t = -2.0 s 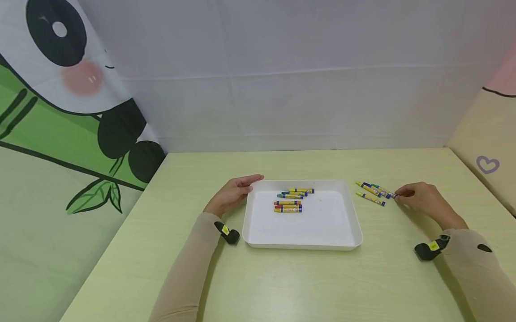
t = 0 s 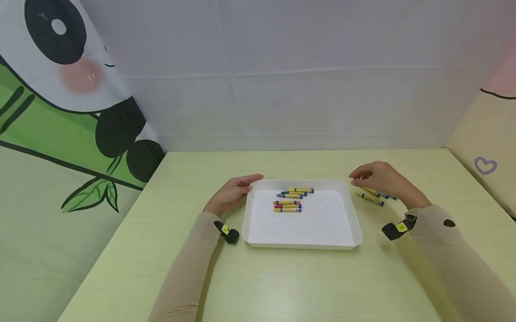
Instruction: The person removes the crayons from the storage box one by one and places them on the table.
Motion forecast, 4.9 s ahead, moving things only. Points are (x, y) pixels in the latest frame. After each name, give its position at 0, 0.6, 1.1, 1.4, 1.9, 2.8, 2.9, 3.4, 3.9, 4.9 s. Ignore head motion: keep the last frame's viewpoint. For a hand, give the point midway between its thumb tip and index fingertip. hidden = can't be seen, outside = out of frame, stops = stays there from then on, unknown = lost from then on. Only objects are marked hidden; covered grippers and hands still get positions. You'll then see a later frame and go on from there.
right hand: (343, 181) (320, 184) (305, 192) (299, 197) (293, 201) (288, 207) (288, 207) (289, 207) (290, 204) (293, 205)

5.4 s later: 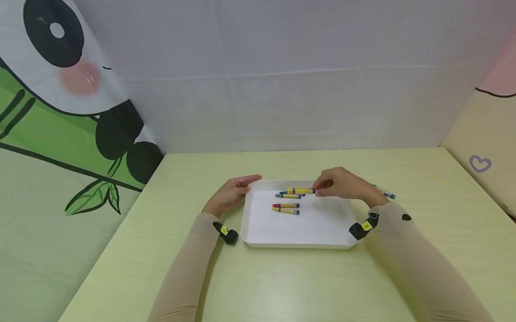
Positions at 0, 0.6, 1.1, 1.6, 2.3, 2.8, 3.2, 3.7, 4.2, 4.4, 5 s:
orange crayon with yellow wrapper: (302, 191) (322, 188) (338, 186) (352, 185) (366, 187) (370, 191) (373, 193) stops
right hand: (308, 193) (325, 190) (341, 189) (355, 189) (369, 192) (373, 195) (375, 198) (374, 200) (374, 200) (374, 200) (366, 191)

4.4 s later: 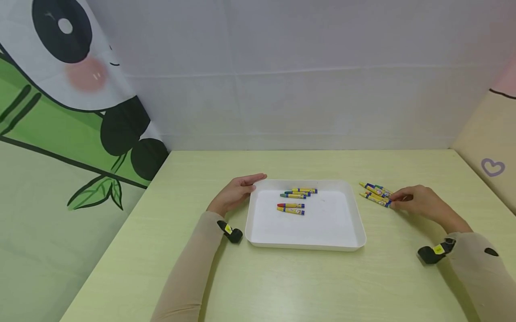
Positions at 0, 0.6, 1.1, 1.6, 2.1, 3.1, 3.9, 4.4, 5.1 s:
red crayon with yellow wrapper: (290, 206) (290, 206) (290, 206) (290, 206) (290, 206) (290, 206) (291, 202) (292, 201) (302, 194)
right hand: (381, 202) (373, 193) (357, 187) (335, 183) (313, 185) (297, 198) (295, 203) (295, 201) (306, 196)

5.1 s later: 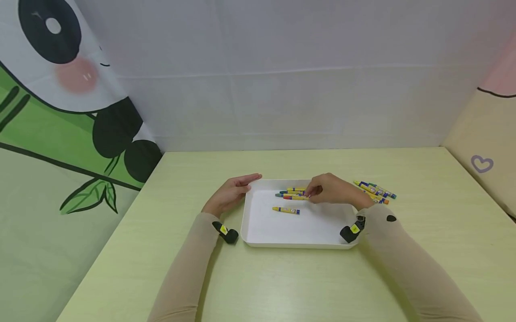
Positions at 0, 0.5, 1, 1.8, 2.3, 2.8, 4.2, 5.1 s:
red crayon with yellow wrapper: (297, 198) (309, 193) (321, 188) (342, 187) (356, 189) (374, 191) (390, 196) (390, 201)
right hand: (301, 199) (313, 195) (326, 192) (344, 190) (358, 193) (376, 196) (393, 201) (390, 200)

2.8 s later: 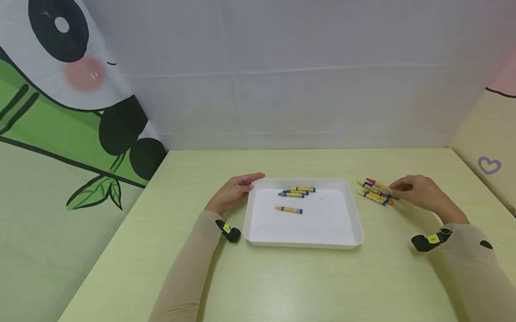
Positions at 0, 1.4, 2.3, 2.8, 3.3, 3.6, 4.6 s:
red crayon with yellow wrapper: (379, 184) (394, 189) stops
right hand: (380, 191) (397, 196) (394, 195) (386, 189) (368, 183) (354, 180) (309, 193)

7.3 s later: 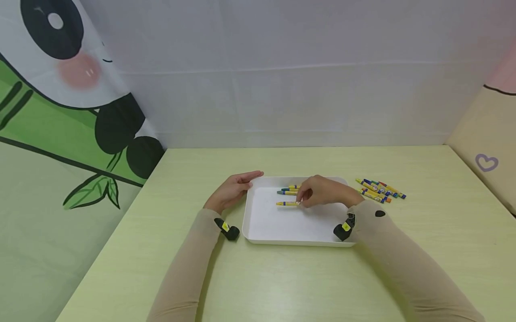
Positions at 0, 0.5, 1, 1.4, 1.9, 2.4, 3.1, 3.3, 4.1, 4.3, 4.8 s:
yellow crayon with yellow wrapper: (289, 204) (294, 200) (303, 194) (316, 189) (331, 182) (348, 181) (362, 186) (363, 190) (364, 195) stops
right hand: (294, 204) (299, 201) (308, 197) (320, 192) (336, 188) (351, 187) (363, 193) (365, 195) (365, 201) stops

